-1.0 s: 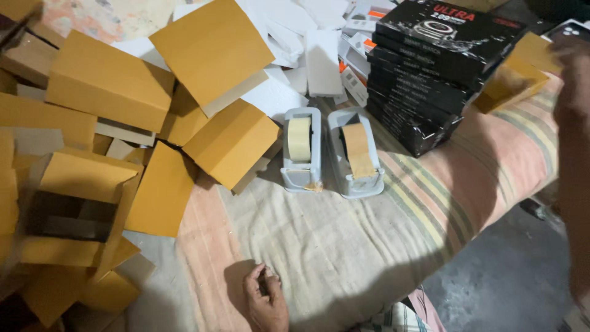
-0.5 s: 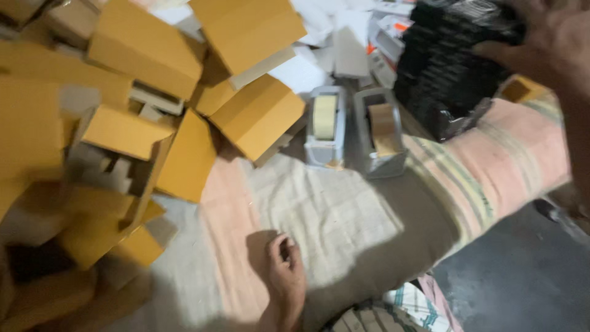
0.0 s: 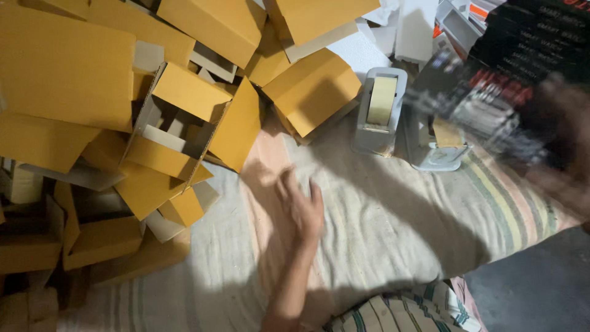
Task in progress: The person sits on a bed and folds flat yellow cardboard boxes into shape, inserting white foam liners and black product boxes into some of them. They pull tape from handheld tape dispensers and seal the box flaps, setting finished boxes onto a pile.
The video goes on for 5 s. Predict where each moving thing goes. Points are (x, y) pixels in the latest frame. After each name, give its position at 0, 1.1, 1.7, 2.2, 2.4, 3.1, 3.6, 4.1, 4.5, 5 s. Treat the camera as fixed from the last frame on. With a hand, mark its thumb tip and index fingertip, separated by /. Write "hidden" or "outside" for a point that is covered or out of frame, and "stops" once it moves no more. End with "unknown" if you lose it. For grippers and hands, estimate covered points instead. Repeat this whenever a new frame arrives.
black ULTRA smartwatch box: (484, 113) (428, 187) stops
yellow cardboard box: (312, 92) (344, 211) (337, 216) (333, 217) (332, 218) (312, 205) (332, 214) (327, 219) (321, 221) (314, 241)
left hand: (312, 181)/(293, 167) (290, 212)/(293, 197) (301, 215)/(289, 196) (281, 221)/(280, 209) (294, 232)/(290, 215) (317, 251)/(312, 233) (361, 258)/(342, 219) (338, 244)/(327, 236) (306, 201)/(296, 186) (282, 201)/(272, 196)
right hand: (498, 175)/(538, 103) (394, 214)/(392, 171) (378, 206)/(370, 171) (370, 199)/(370, 175) (380, 195)/(371, 180) (382, 206)/(382, 182) (360, 236)/(353, 202) (346, 262)/(348, 194) (347, 254)/(339, 194) (370, 153)/(356, 134)

